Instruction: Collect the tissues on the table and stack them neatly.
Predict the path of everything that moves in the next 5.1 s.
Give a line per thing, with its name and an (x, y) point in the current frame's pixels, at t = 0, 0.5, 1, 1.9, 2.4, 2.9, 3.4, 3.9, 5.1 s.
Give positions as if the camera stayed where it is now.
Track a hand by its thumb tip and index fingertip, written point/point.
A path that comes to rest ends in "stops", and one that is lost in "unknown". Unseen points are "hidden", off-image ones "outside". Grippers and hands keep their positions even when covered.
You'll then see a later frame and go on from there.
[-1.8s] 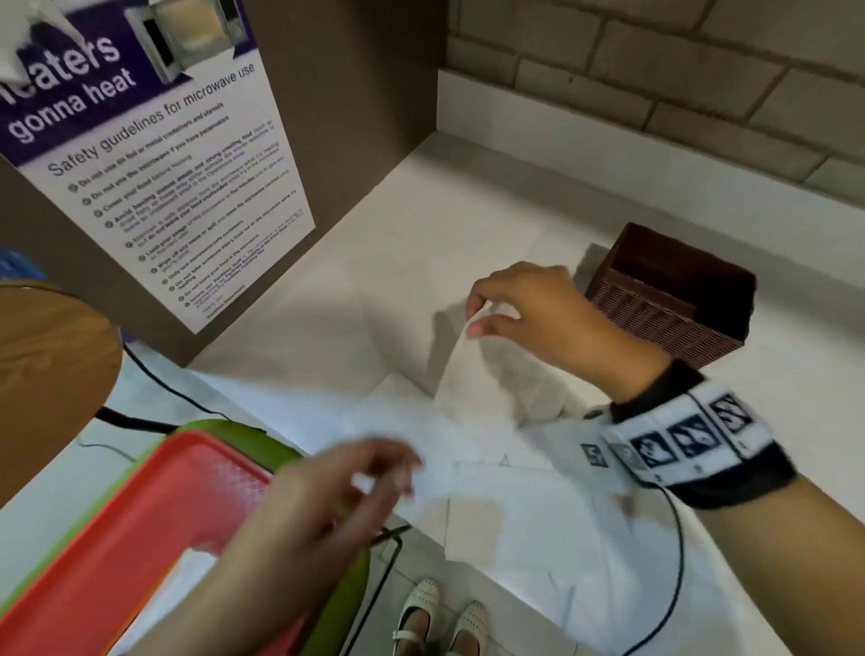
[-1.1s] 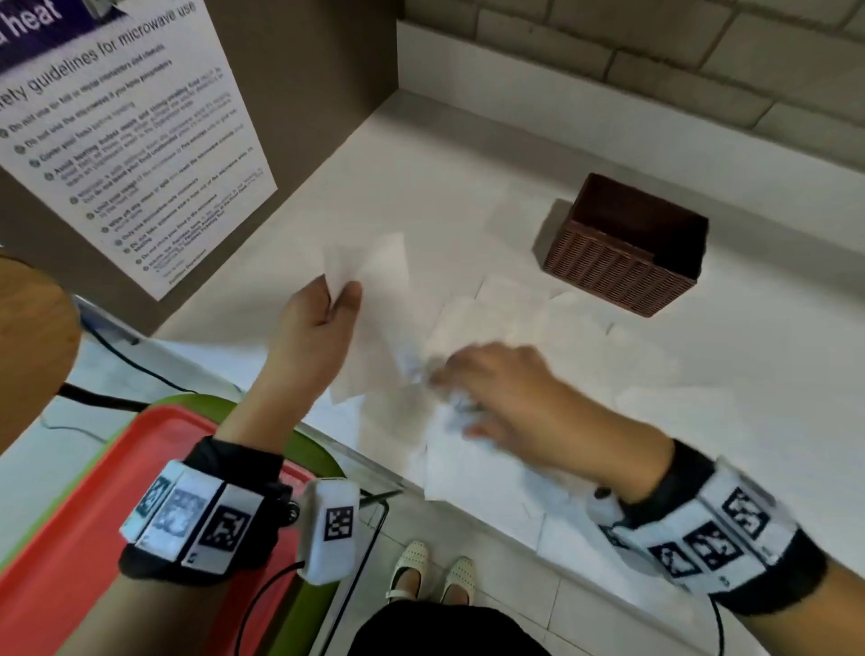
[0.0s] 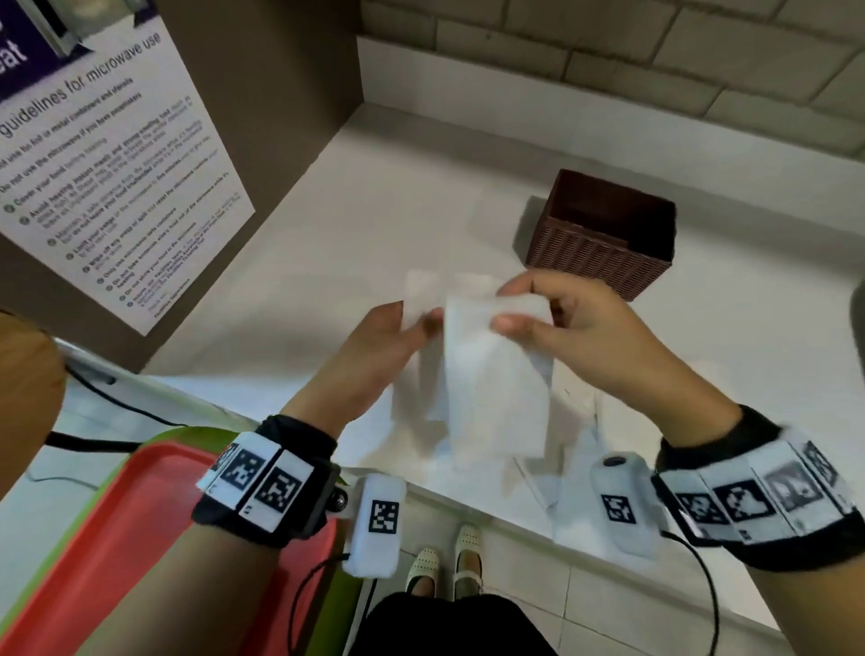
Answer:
stack of white tissues: (430, 338) (490, 353) (389, 302) (452, 354) (442, 356) (439, 359) (397, 345) (352, 353) (495, 348)
small bunch of white tissues: hidden hidden (628, 477) (644, 498) (673, 471) (643, 467) (646, 467) (539, 447) (567, 412)
left hand: (450, 311)/(460, 321) (469, 279)/(501, 304) (380, 269)/(393, 261) (446, 317)/(454, 315) (436, 319)/(440, 314) (435, 323)/(442, 320) (388, 309)/(395, 305) (337, 321)/(339, 316) (514, 332)/(515, 334)
right hand: (490, 320)/(487, 317) (491, 283)/(493, 281) (658, 397)/(645, 396) (629, 458)/(637, 418) (655, 415)/(671, 412) (625, 412)/(633, 404) (618, 440)/(611, 405) (507, 426)/(492, 385) (569, 375)/(582, 364)

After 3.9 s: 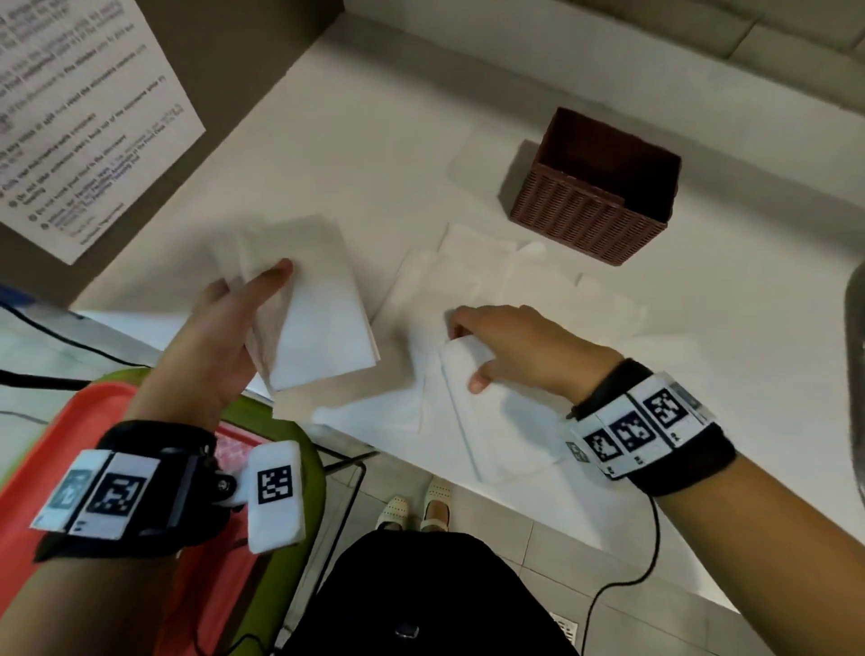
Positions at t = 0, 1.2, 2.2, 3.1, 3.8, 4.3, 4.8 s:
stack of white tissues: (304, 300) (459, 305) (415, 321) (348, 318) (299, 338) (305, 335) (329, 332)
small bunch of white tissues: (503, 413) (528, 380) hidden hidden hidden hidden hidden
small bunch of white tissues: (655, 354) hidden (622, 377) (603, 343) (489, 301) (618, 340) (598, 327)
left hand: (286, 262)/(293, 258) (482, 288)/(483, 291) (422, 273)/(428, 285) (341, 265)/(353, 275) (283, 290)/(298, 293) (292, 284)/(305, 291) (320, 283)/(330, 287)
right hand: (471, 389)/(459, 345) (531, 340)/(549, 329) (650, 362)/(716, 369) (613, 306)/(606, 308) (494, 261)/(489, 273) (593, 316)/(593, 315) (576, 294)/(555, 259)

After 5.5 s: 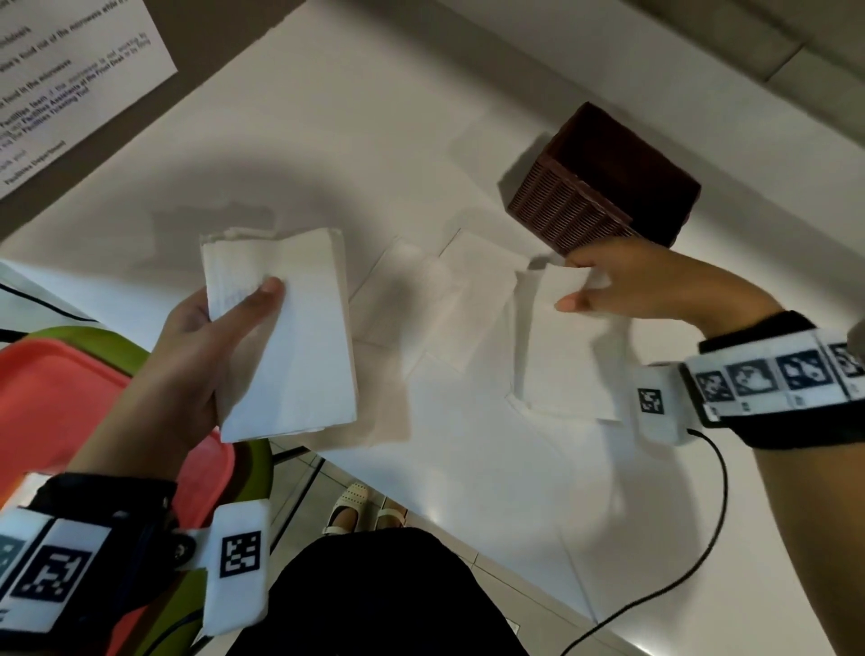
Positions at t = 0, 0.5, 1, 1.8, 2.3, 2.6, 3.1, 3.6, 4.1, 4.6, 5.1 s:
stack of white tissues: (281, 333) (308, 334) (291, 332) (324, 321) (324, 319) (325, 317) (419, 310) (473, 358) (165, 222) (107, 186) (227, 229)
small bunch of white tissues: (574, 345) (560, 374) (624, 370) (595, 374) (560, 385) (561, 384) (553, 399) hidden hidden hidden hidden
small bunch of white tissues: hidden hidden hidden hidden hidden hidden hidden hidden (306, 399) (240, 362) (369, 387)
left hand: (272, 277)/(284, 280) (305, 276)/(323, 277) (283, 273)/(301, 275) (324, 262)/(339, 264) (325, 261)/(343, 263) (323, 260)/(342, 259) (432, 270)/(427, 258) (449, 247)/(495, 274) (133, 161)/(149, 159) (73, 120)/(87, 117) (225, 182)/(233, 189)
right hand: (555, 302)/(547, 273) (539, 341)/(531, 317) (642, 375)/(655, 357) (624, 331)/(621, 334) (560, 358)/(596, 323) (560, 354)/(601, 309) (554, 383)/(567, 362) (461, 281)/(466, 261) (500, 273)/(494, 248) (299, 373)/(211, 357) (366, 354)/(353, 341)

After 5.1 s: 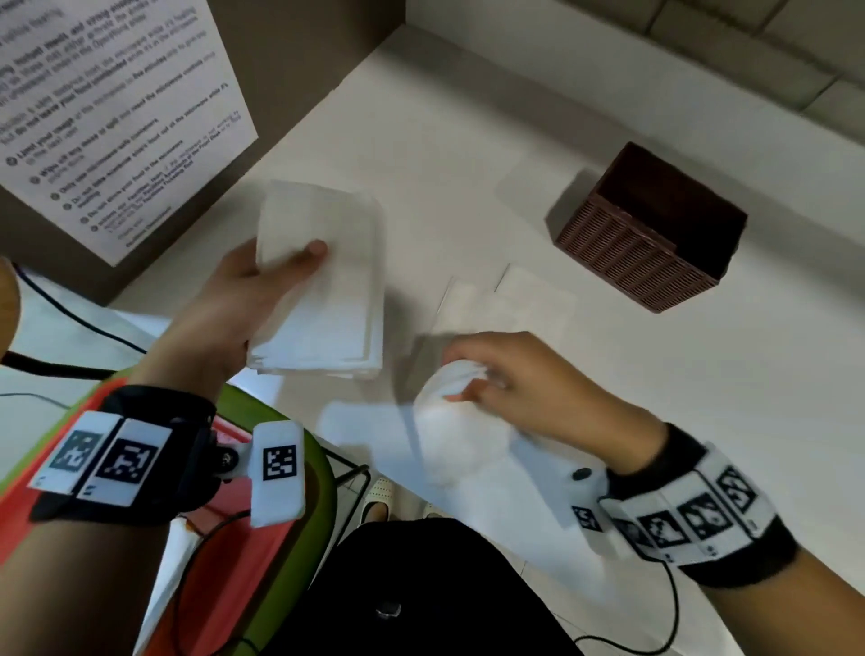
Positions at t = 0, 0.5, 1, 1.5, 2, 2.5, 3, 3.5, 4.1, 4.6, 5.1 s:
stack of white tissues: (319, 280) (364, 290) (323, 289) (316, 287) (325, 284) (366, 299) (378, 310) (413, 287) (626, 354) (656, 326) (613, 341)
small bunch of white tissues: (459, 422) (492, 346) (451, 351) (454, 353) (464, 398) (515, 338) (524, 320) (521, 343) hidden hidden hidden
left hand: (320, 240)/(324, 245) (369, 253)/(376, 254) (326, 253)/(334, 252) (320, 254)/(327, 255) (329, 246)/(338, 249) (371, 263)/(380, 264) (383, 273)/(390, 273) (418, 248)/(421, 249) (623, 232)/(657, 285) (667, 323)/(648, 268) (594, 372)/(595, 317)
right hand: (447, 389)/(435, 378) (498, 298)/(489, 296) (450, 326)/(476, 279) (469, 313)/(473, 277) (453, 363)/(447, 338) (512, 290)/(512, 269) (514, 273)/(534, 264) (520, 320)/(507, 286) (624, 290)/(629, 256) (692, 314)/(652, 290) (608, 381)/(639, 325)

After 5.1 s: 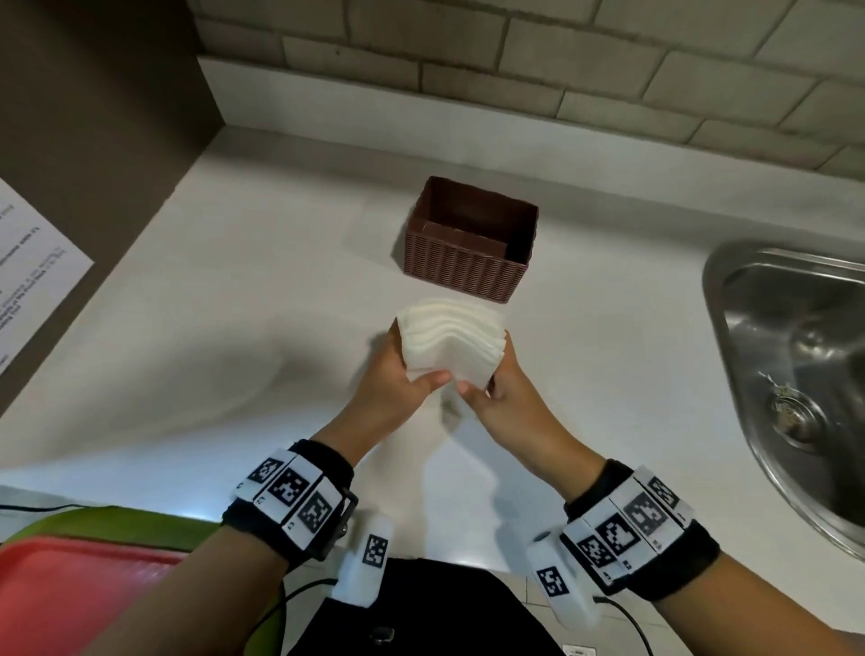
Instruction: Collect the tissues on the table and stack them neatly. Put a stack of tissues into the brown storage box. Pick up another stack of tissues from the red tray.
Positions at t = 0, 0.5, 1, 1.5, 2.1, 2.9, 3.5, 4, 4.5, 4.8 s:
stack of white tissues: (451, 341) (445, 334) (430, 340) (460, 334) (488, 199) (465, 231) (453, 228) (450, 237) (450, 237) hidden
left hand: (449, 372)/(430, 326) (440, 313)/(442, 299) (400, 290)/(378, 285) (384, 295)/(373, 296) (435, 178)/(451, 167) (438, 236)/(442, 229) (448, 241)/(446, 256) (376, 278)/(385, 276) (152, 579)/(162, 541) outside
right hand: (457, 376)/(467, 321) (467, 310)/(456, 311) (461, 355)/(461, 333) (493, 310)/(481, 300) (540, 200)/(559, 174) (499, 236)/(493, 231) (478, 238)/(489, 252) (475, 236)/(476, 232) (284, 328)/(269, 314) (138, 512)/(128, 512)

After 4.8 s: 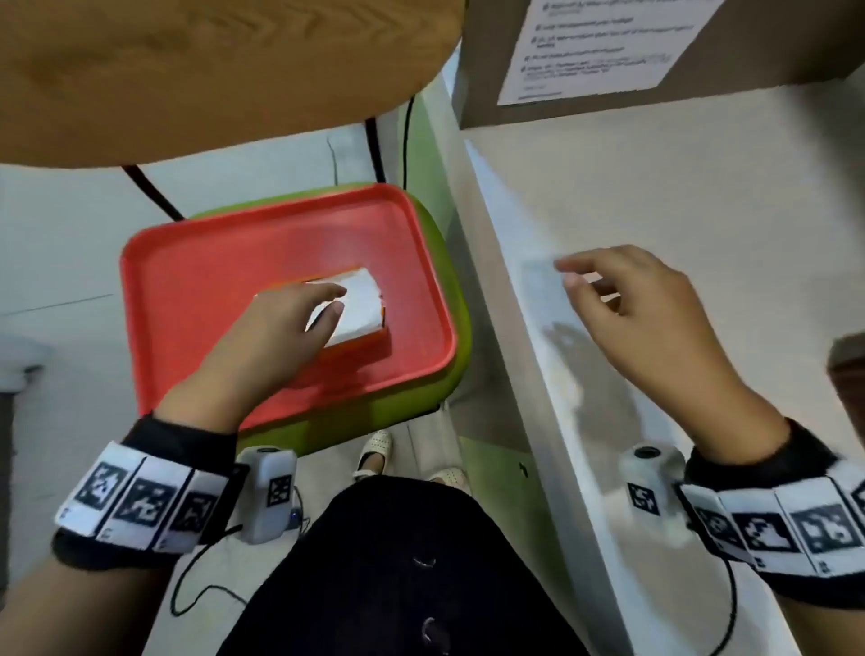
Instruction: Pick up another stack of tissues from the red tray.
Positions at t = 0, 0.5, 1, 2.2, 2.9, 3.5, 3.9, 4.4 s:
thick stack of white tissues: (338, 306) (316, 309) (321, 311) (332, 316) (330, 316) (332, 309) (347, 289) (376, 257)
orange tissue box: (338, 322) (338, 322) (338, 322) (309, 318) (304, 328) (298, 337) stops
left hand: (340, 307)/(348, 295) (288, 331)/(299, 327) (287, 334)/(309, 285) (305, 339)/(318, 289) (323, 350)/(318, 295) (329, 326)/(326, 290) (322, 275)/(315, 254) (348, 208)/(347, 193)
right hand: (573, 275)/(554, 265) (361, 316)/(370, 317) (337, 317)/(375, 277) (330, 327)/(354, 308) (323, 329)/(355, 295) (340, 320)/(363, 280) (370, 288)/(381, 278) (405, 256)/(417, 243)

